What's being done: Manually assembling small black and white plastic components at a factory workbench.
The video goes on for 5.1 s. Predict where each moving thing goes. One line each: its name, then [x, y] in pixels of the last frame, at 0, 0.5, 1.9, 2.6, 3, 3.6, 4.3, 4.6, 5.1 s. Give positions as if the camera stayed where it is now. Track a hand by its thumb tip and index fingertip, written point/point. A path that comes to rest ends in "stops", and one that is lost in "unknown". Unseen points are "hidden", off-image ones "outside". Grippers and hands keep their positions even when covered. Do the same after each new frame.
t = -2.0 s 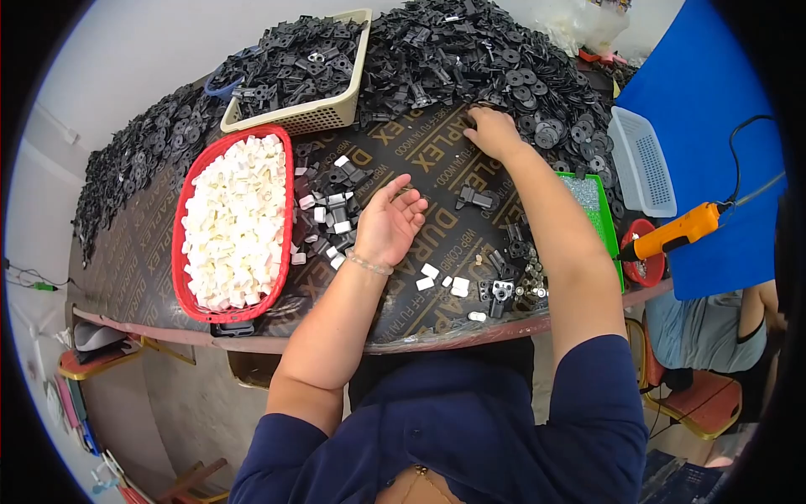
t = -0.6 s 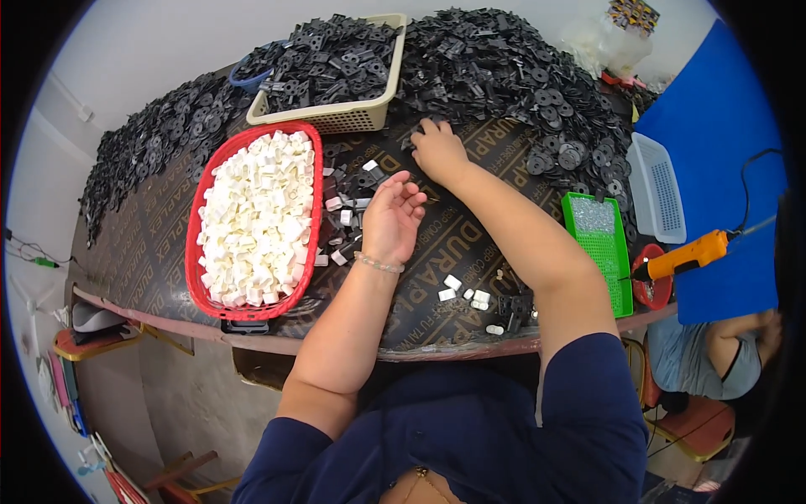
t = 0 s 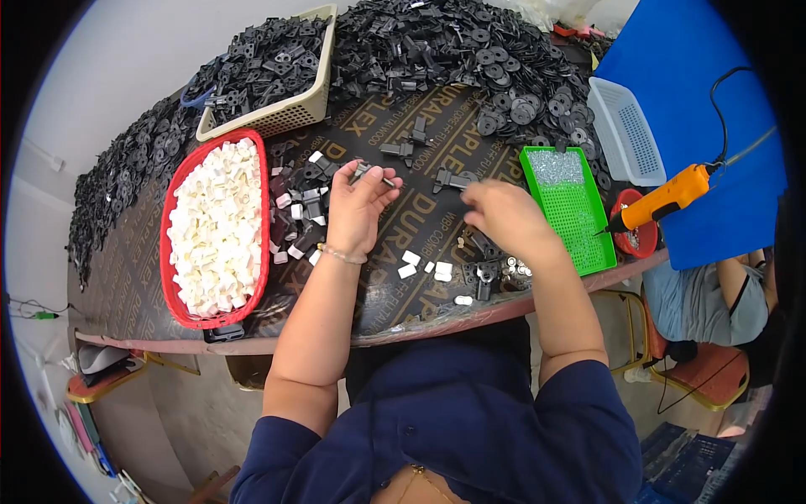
black plastic T-shaped housing: [370, 175] [396, 184] [400, 183] [410, 181] [409, 185] [379, 161] [366, 172] [368, 176] [379, 179]
black plastic cover plate: hidden hidden [409, 178] [417, 176] [414, 180] [380, 158] [362, 169] [363, 174] [373, 178]
white plastic cap: [407, 271] [407, 271] [407, 271] [407, 271] [407, 271] [407, 271] [404, 272] [415, 212] [413, 185]
left hand: [374, 169]/[368, 164] [385, 178]/[391, 170] [390, 179]/[393, 170] [404, 188]/[415, 169] [409, 192]/[412, 183] [370, 176]/[370, 167] [375, 179]/[361, 160] [378, 180]/[360, 156] [394, 184]/[375, 156]
right hand: [468, 224]/[471, 203] [452, 197]/[451, 187] [421, 192]/[413, 149] [421, 192]/[417, 157] [421, 179]/[418, 171] [485, 182]/[492, 165] [410, 291]/[398, 263] [413, 226]/[414, 209] [416, 183]/[413, 176]

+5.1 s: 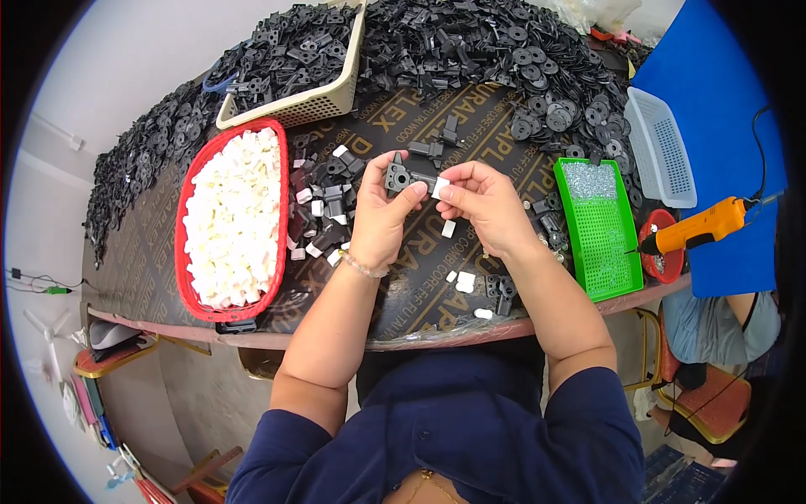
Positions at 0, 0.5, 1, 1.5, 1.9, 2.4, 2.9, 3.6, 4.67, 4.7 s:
black plastic T-shaped housing: [405, 178] [417, 185] [319, 208] [337, 220] hidden hidden hidden hidden hidden hidden
black plastic T-shaped housing: [426, 150] [426, 150] [426, 150] [434, 165] [403, 187] [419, 188] [440, 194] [448, 193] [412, 180] [414, 181]
black plastic cover plate: [399, 178] [413, 182] [315, 205] hidden hidden hidden hidden hidden hidden hidden
black plastic cover plate: hidden hidden hidden hidden hidden [502, 191] [483, 177] [454, 187] [405, 177] [408, 178]
white plastic cap: [441, 188] [428, 215] [312, 238] hidden hidden hidden hidden hidden hidden hidden
white plastic cap: [448, 228] [448, 228] [448, 228] [448, 228] [448, 228] [448, 228] [448, 228] [448, 228] [450, 202] [450, 200]
left hand: [421, 186]/[402, 154] [415, 198]/[398, 147] [371, 171]/[397, 162] [397, 166]/[428, 174] [405, 180]/[397, 165] [408, 176]/[421, 164] [438, 197]/[442, 167] [446, 207]/[449, 179] [420, 190]/[416, 185] [423, 191]/[421, 186]
right hand: [445, 186]/[441, 178] [423, 227]/[419, 160] [313, 226]/[304, 175] [424, 179]/[429, 158] [496, 205]/[495, 177] [506, 194]/[501, 176] [474, 193]/[483, 150] [463, 201]/[464, 165] [444, 213]/[451, 203] [446, 207]/[451, 197]

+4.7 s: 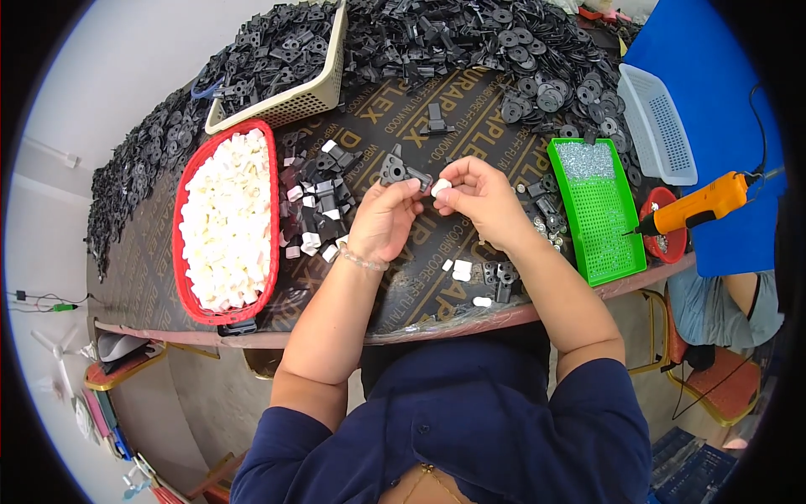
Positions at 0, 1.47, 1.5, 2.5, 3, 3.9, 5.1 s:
black plastic T-shaped housing: [403, 171] [307, 183] [303, 188] hidden hidden hidden hidden
black plastic T-shaped housing: hidden hidden hidden [395, 171] [418, 176] [423, 178] [391, 152]
black plastic cover plate: [397, 169] [307, 179] [303, 184] hidden hidden hidden hidden
black plastic cover plate: [505, 278] [505, 278] [505, 278] [505, 278] [478, 212] [428, 176] [390, 149]
white plastic cap: [441, 188] [307, 203] [305, 209] hidden hidden hidden hidden
left hand: [413, 181]/[410, 176] [356, 170]/[390, 155] [357, 171]/[391, 157] [388, 169]/[381, 157] [414, 180]/[403, 149] [414, 182]/[419, 166] [385, 168]/[387, 159]
right hand: [437, 196]/[442, 185] [310, 225]/[310, 162] [304, 230]/[302, 168] [484, 232]/[481, 203] [487, 216]/[478, 187] [440, 189]/[434, 155] [454, 289]/[457, 252]

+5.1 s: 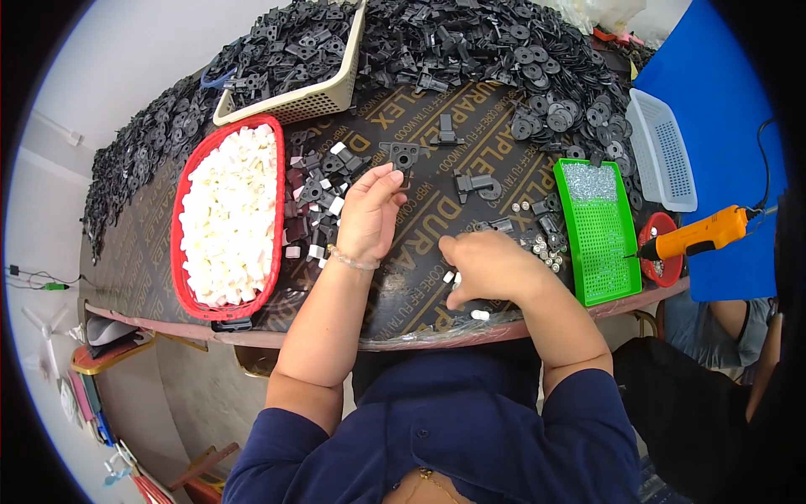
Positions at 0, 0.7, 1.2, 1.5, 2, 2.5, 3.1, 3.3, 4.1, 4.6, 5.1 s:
black plastic T-shaped housing: [402, 159] [408, 177] [410, 183] [413, 186] [427, 203] [313, 189] hidden hidden hidden hidden hidden
black plastic T-shaped housing: [446, 131] [446, 131] [446, 131] [446, 131] [446, 131] [446, 131] [430, 183] [409, 182] [429, 185] [432, 191] [437, 188]
black plastic cover plate: [402, 156] [401, 176] [403, 183] [407, 186] [420, 199] [310, 186] hidden hidden hidden hidden hidden
black plastic cover plate: hidden hidden hidden hidden hidden hidden [486, 230] [482, 222] [455, 176] [440, 185] [443, 184]
white plastic cap: [458, 280] [459, 184] [451, 181] [445, 189] [440, 235] [315, 212] hidden hidden hidden hidden hidden
left hand: [395, 174]/[397, 165] [418, 186]/[403, 159] [427, 191]/[406, 161] [431, 192]/[404, 162] [424, 205]/[389, 151] [380, 174]/[412, 169] [437, 194]/[424, 159] [428, 186]/[405, 167] [422, 187]/[427, 160] [416, 184]/[430, 172] [436, 203]/[434, 188]
right hand: [454, 300]/[460, 263] [458, 189]/[454, 160] [454, 184]/[453, 168] [446, 195]/[450, 180] [432, 256]/[417, 175] [316, 227]/[309, 167] [441, 192]/[437, 152] [482, 226]/[475, 196] [461, 191]/[459, 157] [448, 200]/[442, 167] [456, 189]/[454, 176]

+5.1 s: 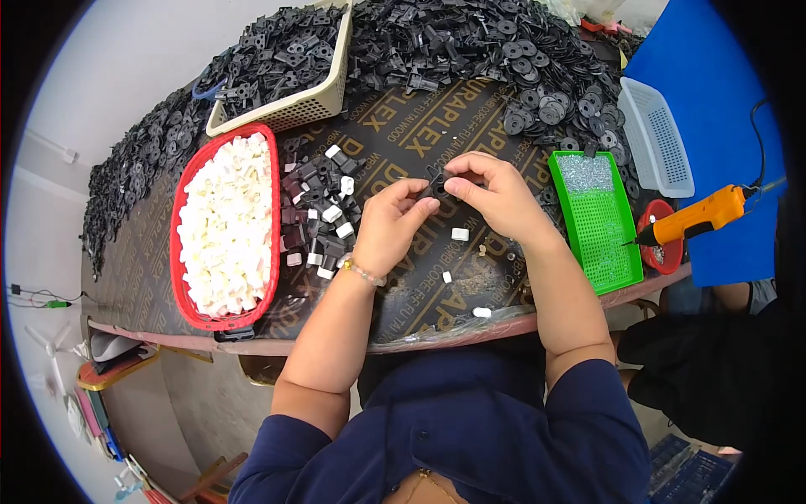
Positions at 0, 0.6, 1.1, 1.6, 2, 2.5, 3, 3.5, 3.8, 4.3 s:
black plastic T-shaped housing: [432, 188] [387, 163] [394, 173] [398, 177] [424, 176] hidden hidden hidden hidden hidden
black plastic T-shaped housing: [466, 182] [466, 182] [466, 182] [466, 182] [466, 182] [466, 182] [466, 182] [457, 180] [407, 182] [408, 181]
black plastic cover plate: [437, 184] [381, 159] [389, 171] [392, 175] [422, 171] hidden hidden hidden hidden hidden
white plastic cap: [460, 234] [452, 236] [434, 186] [429, 187] [424, 197] hidden hidden hidden hidden hidden
left hand: [431, 203]/[429, 189] [393, 178]/[393, 170] [408, 186]/[389, 154] [414, 187]/[388, 158] [390, 174]/[415, 161] [382, 165]/[406, 155] [437, 202]/[437, 179] [430, 198]/[431, 176] [419, 190]/[399, 166] [406, 185]/[408, 163]
right hand: [450, 188]/[448, 176] [454, 249]/[448, 227] [434, 187]/[432, 176] [433, 188]/[430, 179] [412, 215]/[413, 160] [374, 186]/[372, 149] [528, 208]/[529, 203] [469, 177]/[467, 170] [428, 196]/[421, 175] [428, 202]/[423, 184]

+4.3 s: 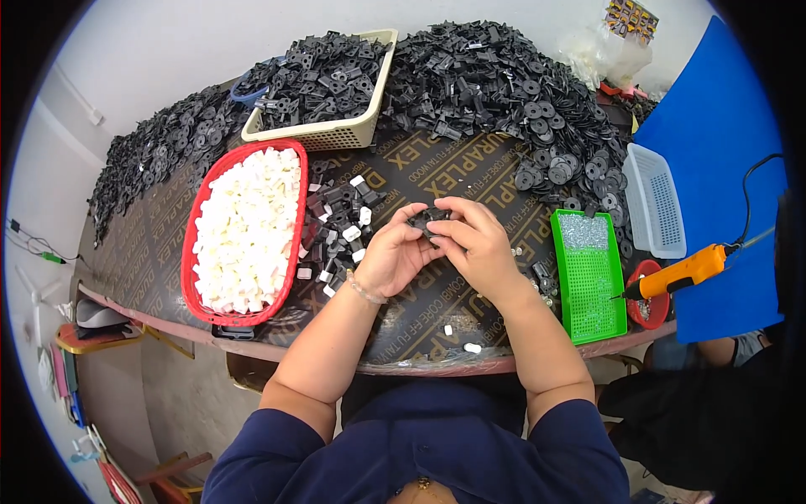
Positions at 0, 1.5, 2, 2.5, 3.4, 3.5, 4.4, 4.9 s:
black plastic T-shaped housing: [428, 220] [436, 221] [440, 222] [374, 193] [408, 212] [411, 211] [408, 210] [399, 202]
black plastic cover plate: [436, 217] [438, 218] [439, 219] [370, 190] [404, 208] [408, 207] [404, 208] [396, 200]
white plastic cap: [472, 348] [472, 348] [472, 348] [472, 348] [465, 289] [462, 263] [435, 222] [424, 200]
left hand: [421, 224]/[425, 204] [430, 230]/[441, 212] [431, 238]/[435, 221] [384, 205]/[380, 204] [416, 217]/[410, 199] [420, 218]/[411, 199] [422, 217]/[405, 203] [392, 202]/[405, 214]
right hand: [439, 241]/[437, 226] [439, 244]/[448, 205] [450, 220]/[451, 214] [462, 210]/[462, 194] [469, 296]/[470, 288] [465, 270]/[461, 262] [435, 226]/[437, 208] [399, 179]/[394, 160]

